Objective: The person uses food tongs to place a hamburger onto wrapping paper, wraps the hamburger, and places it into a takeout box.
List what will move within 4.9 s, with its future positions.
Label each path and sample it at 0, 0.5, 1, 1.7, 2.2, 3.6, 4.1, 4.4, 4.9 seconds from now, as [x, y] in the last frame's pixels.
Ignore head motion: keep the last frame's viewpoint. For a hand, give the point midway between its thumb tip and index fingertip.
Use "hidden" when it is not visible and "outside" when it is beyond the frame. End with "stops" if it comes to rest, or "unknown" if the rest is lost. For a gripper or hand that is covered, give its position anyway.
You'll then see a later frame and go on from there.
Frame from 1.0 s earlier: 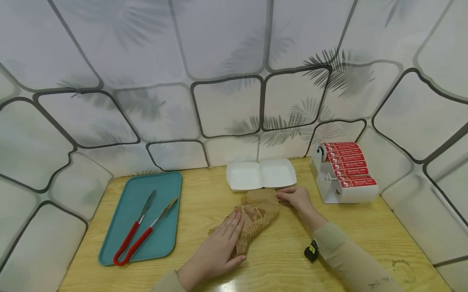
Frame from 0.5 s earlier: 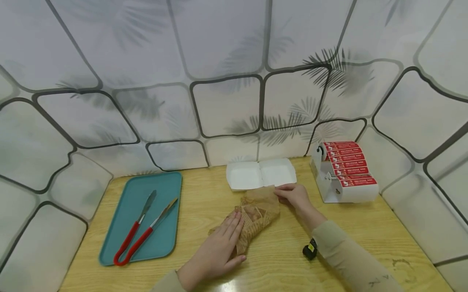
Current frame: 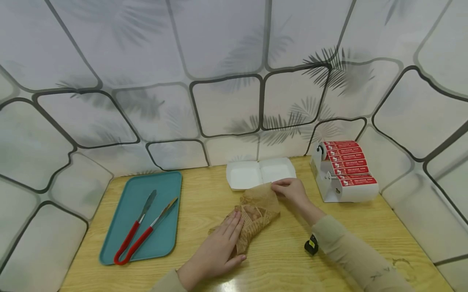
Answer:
hamburger in brown wrapping paper: [251, 216] [250, 216] [249, 217] [245, 223] [243, 226] [239, 229] [240, 229] [240, 230] [237, 231]
right hand: [272, 185] [269, 183] [262, 185] [247, 201] [242, 214] [240, 227] [242, 228] [244, 231] [245, 232]

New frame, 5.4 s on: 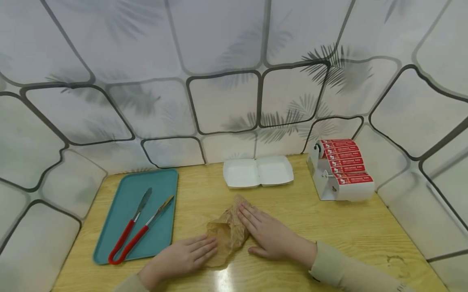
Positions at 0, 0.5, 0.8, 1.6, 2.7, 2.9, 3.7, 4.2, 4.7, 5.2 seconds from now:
hamburger in brown wrapping paper: [233, 230] [233, 228] [235, 226] [240, 221] [240, 221] [240, 221] [242, 221] [243, 222] [244, 219] [245, 218]
left hand: [212, 253] [212, 238] [219, 228] [238, 204] [240, 203] [242, 202] [239, 223] [243, 234] stops

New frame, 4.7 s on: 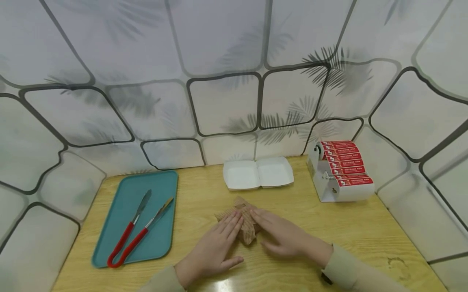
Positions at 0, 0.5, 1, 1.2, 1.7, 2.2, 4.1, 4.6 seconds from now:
right hand: [256, 226] [279, 200] [310, 185] [322, 183] [340, 182] [339, 182] [344, 180] [352, 175]

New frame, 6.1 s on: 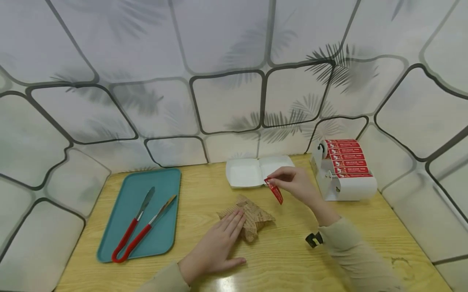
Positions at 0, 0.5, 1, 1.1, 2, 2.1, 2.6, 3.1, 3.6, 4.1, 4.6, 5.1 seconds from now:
red sticker label: [274, 191] [258, 203] [253, 209] [252, 209] [248, 207] [248, 208] [243, 205] [240, 203] [241, 204] [244, 205] [247, 208] [251, 210]
right hand: [269, 180] [251, 192] [242, 198] [241, 199] [239, 201] [240, 201] [240, 198] [244, 208] [246, 215] [247, 215] [252, 218] [262, 224]

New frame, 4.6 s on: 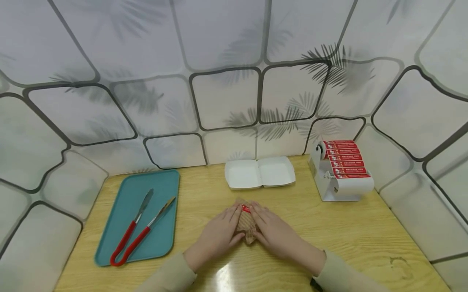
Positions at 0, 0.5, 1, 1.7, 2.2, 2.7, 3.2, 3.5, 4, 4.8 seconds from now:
hamburger in brown wrapping paper: [246, 221] [247, 221] [246, 222] [245, 222] [236, 223] [225, 221] stops
red sticker label: [246, 209] [250, 212] [248, 210] [247, 210] [236, 210] [225, 208] stops
left hand: [242, 219] [241, 219] [242, 219] [239, 220] [226, 223] [220, 222] stops
right hand: [251, 219] [261, 225] [256, 229] [256, 225] [245, 220] [233, 218] [231, 197] [229, 183] [226, 175] [226, 182]

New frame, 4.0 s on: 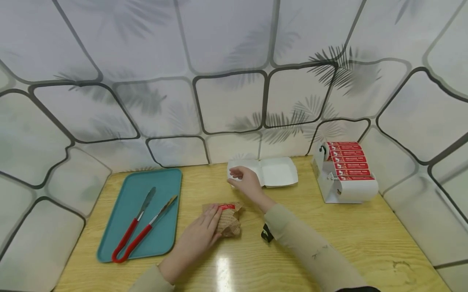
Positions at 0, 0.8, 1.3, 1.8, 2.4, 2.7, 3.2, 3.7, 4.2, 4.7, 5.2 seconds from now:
white clamshell takeout box: [263, 173] [262, 172] [262, 171] [266, 173] [272, 183] [275, 185] [276, 187] [272, 189] stops
right hand: [229, 175] [228, 182] [231, 182] [241, 189] [262, 207] [270, 214] [283, 220] [289, 222] [292, 226] [286, 217] [261, 210]

